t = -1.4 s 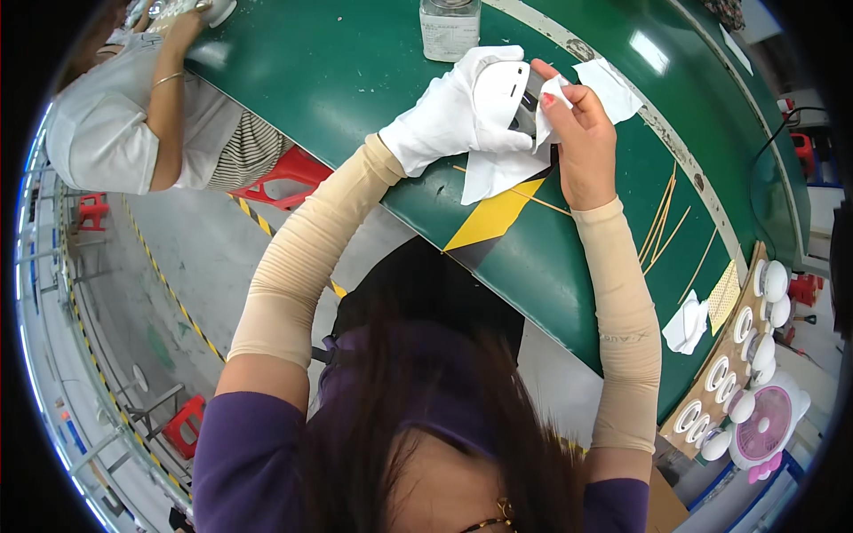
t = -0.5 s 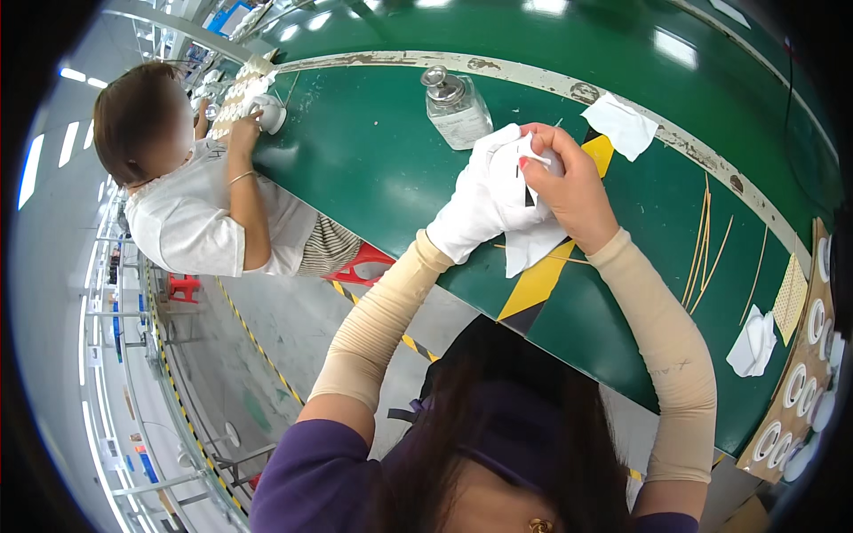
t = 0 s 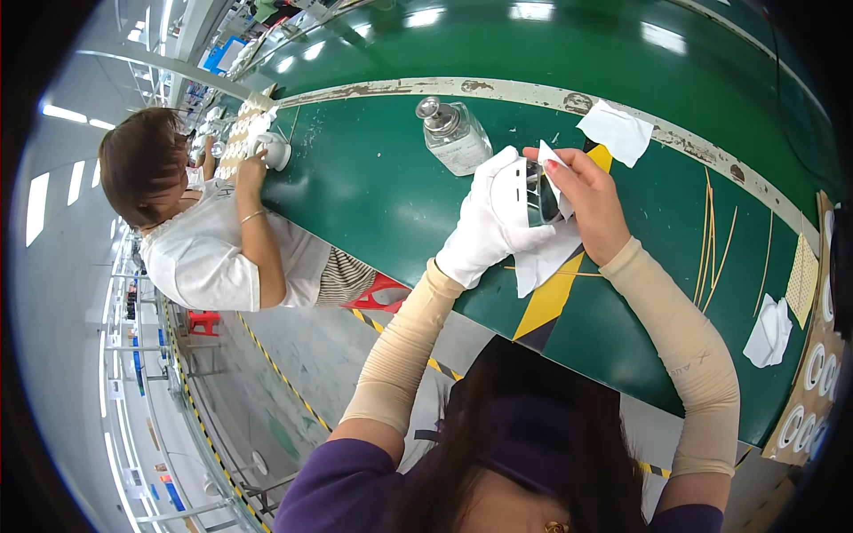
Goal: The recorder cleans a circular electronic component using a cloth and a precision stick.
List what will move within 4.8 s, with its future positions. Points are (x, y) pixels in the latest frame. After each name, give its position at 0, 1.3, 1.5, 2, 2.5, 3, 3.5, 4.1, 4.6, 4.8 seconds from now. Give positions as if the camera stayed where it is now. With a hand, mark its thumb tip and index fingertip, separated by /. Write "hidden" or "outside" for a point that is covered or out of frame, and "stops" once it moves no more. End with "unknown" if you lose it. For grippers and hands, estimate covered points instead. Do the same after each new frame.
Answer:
round white component with black dome: (526, 193) (526, 189) (527, 192) (526, 192) (526, 194) (535, 187) (536, 178) (535, 181) stops
white cleaning cloth: (554, 173) (542, 176) (549, 188) (547, 193) (544, 197) (608, 181) stops
white cleaning cloth: (542, 261) (542, 261) (542, 261) (542, 261) (542, 261) (542, 261) (542, 261) (585, 225) (502, 296) (502, 296)
thin wooden stick: (574, 273) (574, 273) (574, 273) (574, 273) (574, 273) (574, 273) (568, 265) (615, 282) (596, 265) (579, 261)
left hand: (551, 236)/(511, 151) (557, 233)/(518, 148) (558, 231)/(518, 150) (560, 231)/(519, 149) (558, 231)/(518, 149) (562, 229)/(519, 144) (558, 220)/(517, 137) (560, 224)/(518, 142) (559, 232)/(515, 145) (557, 232)/(515, 145)
right hand: (554, 162)/(538, 162) (539, 168)/(528, 154) (546, 196)/(533, 173) (548, 205)/(541, 181) (541, 203)/(541, 181) (623, 184)/(624, 160) (601, 281)/(591, 265) (624, 287)/(634, 289) (578, 243)/(576, 234) (564, 238)/(569, 229)

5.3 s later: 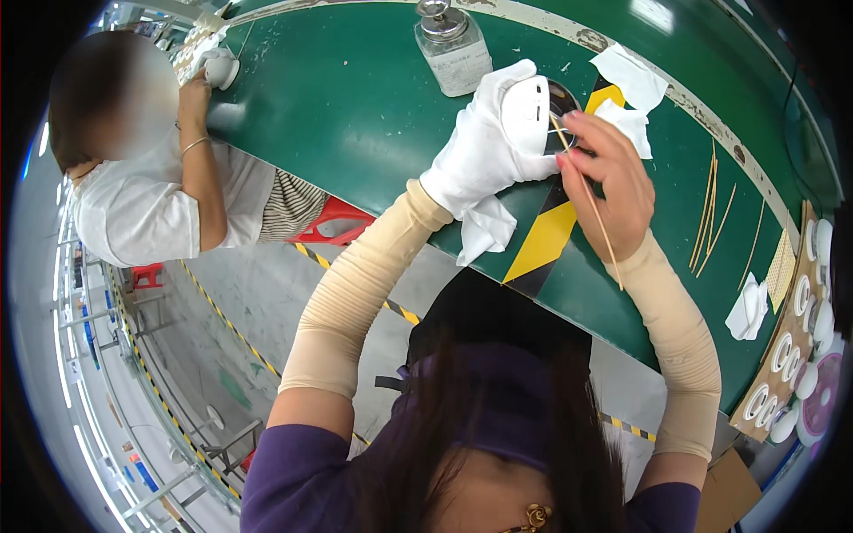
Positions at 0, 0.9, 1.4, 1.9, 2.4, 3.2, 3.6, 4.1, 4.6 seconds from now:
round white component with black dome: (538, 113) (536, 112) (536, 112) (533, 111) (531, 113) (525, 107) stops
thin wooden stick: (590, 197) (593, 204) (592, 212) (595, 207) (596, 213) (595, 204) (596, 223) (592, 213) (597, 221)
left hand: (563, 165)/(523, 68) (561, 160)/(513, 71) (559, 157)/(516, 73) (555, 154)/(509, 72) (557, 151)/(513, 74) (552, 151)/(510, 70) (545, 152)/(510, 69) (549, 150)/(508, 69) (549, 143)/(515, 74)

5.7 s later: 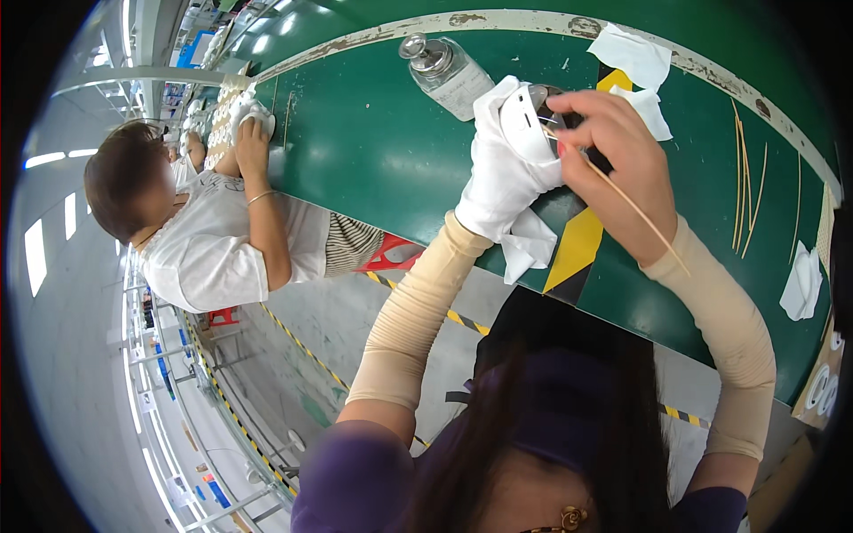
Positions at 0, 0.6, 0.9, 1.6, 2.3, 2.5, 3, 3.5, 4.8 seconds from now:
round white component with black dome: (534, 121) (538, 123) (542, 127) (541, 124) (539, 122) (542, 123) (549, 135) (544, 133) (540, 128)
thin wooden stick: (624, 196) (626, 192) (629, 199) (614, 213) (615, 220) (624, 201) (627, 189) (610, 166) (633, 169)
left hand: (572, 150)/(541, 100) (565, 145)/(544, 97) (578, 153)/(551, 106) (556, 125)/(523, 93) (573, 149)/(516, 89) (578, 156)/(519, 89) (584, 174)/(536, 90) (572, 173)/(534, 81) (574, 174)/(521, 78)
right hand: (570, 147)/(579, 145) (576, 146)/(577, 139) (580, 157)/(584, 151) (573, 159)/(576, 151) (572, 158)/(575, 151) (573, 151)/(573, 142) (577, 134)/(578, 124) (558, 131)/(562, 126) (565, 130)/(566, 118)

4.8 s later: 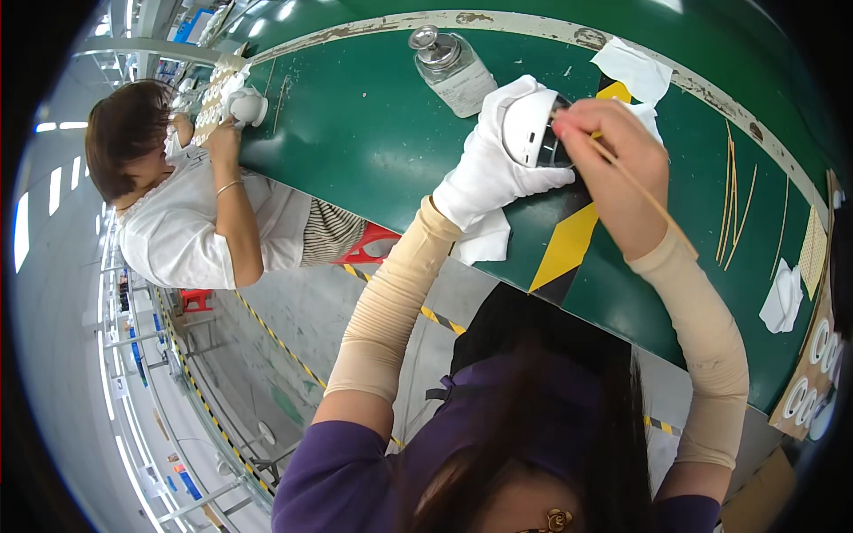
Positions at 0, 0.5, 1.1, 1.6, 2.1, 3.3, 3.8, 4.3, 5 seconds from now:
thin wooden stick: (629, 177) (624, 199) (623, 203) (626, 173) (637, 172) (651, 122) (640, 87) (625, 81) (636, 85)
left hand: (568, 178)/(524, 81) (572, 180)/(527, 87) (574, 179)/(532, 95) (565, 179)/(524, 92) (569, 185)/(538, 98) (572, 190)/(533, 90) (564, 185)/(530, 90) (549, 182)/(537, 93) (555, 186)/(544, 96)
right hand: (566, 134)/(568, 123) (562, 156)/(571, 149) (573, 147)/(582, 142) (570, 125)/(578, 128) (572, 125)/(577, 130) (580, 104)/(578, 116) (574, 88)/(582, 105) (566, 98)/(570, 112) (566, 107)/(584, 123)

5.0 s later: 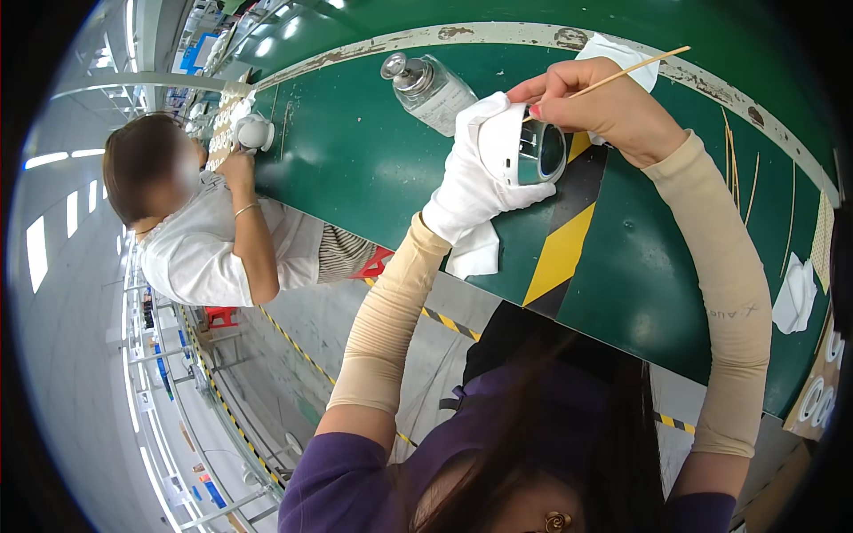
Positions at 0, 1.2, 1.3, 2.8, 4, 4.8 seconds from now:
white cleaning cloth: (475, 253) (475, 253) (475, 253) (402, 67) (405, 64) (533, 117)
thin wooden stick: (605, 81) (618, 81) (620, 81) (625, 263) stops
left hand: (546, 193)/(521, 104) (547, 189)/(515, 100) (546, 187)/(515, 101) (558, 184)/(531, 95) stops
right hand: (537, 115)/(558, 129) (543, 103)/(563, 116) (545, 102)/(564, 115) (427, 72)/(422, 66) (421, 66)/(423, 61) (528, 130)/(529, 116)

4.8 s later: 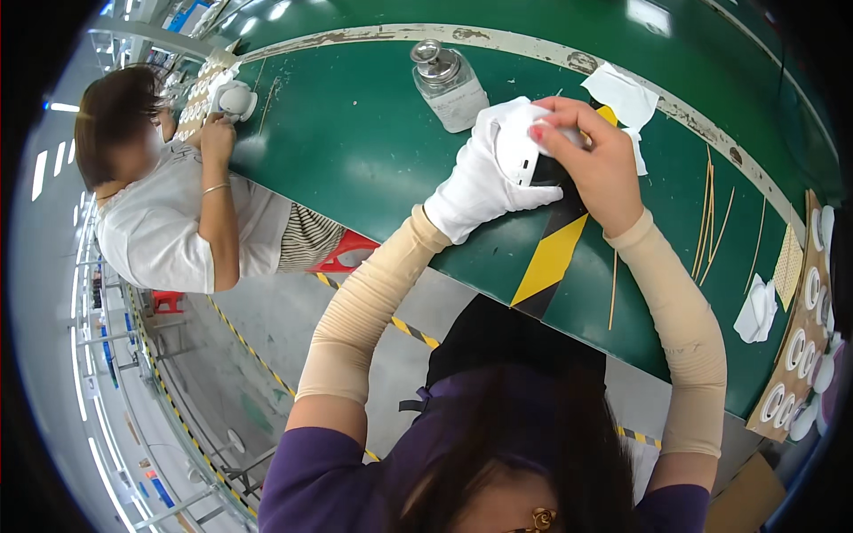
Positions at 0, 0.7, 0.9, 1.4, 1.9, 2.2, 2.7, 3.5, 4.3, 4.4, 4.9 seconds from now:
white cleaning cloth: (544, 125) (541, 123) (522, 98) (506, 105) (448, 36) (407, 56) (484, 82) (524, 105) (523, 93) (536, 99) (532, 93)
right hand: (538, 136)/(539, 124) (537, 135)/(537, 132) (535, 112)/(539, 121) (524, 112)/(534, 120) (469, 31)/(469, 26) (415, 57)/(426, 53) (519, 94)/(520, 91) (525, 119)/(536, 120) (524, 93)/(533, 106) (537, 102)/(542, 114) (522, 105)/(536, 113)

